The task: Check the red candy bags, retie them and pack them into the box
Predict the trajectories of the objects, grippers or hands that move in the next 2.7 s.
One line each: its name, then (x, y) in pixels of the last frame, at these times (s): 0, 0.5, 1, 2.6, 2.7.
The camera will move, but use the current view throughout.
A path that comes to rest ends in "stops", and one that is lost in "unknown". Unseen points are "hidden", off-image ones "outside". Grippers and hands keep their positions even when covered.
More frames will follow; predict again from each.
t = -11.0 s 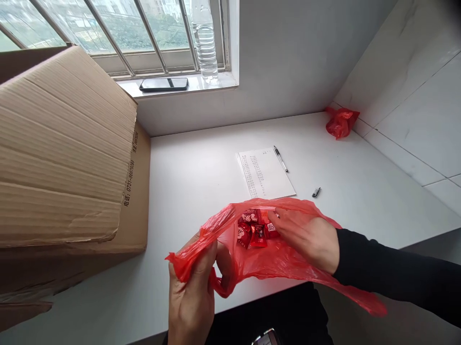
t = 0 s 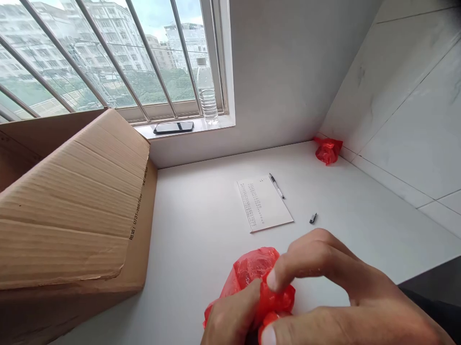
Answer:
red plastic candy bag: hidden (254, 286) (256, 290) (251, 273) (253, 271)

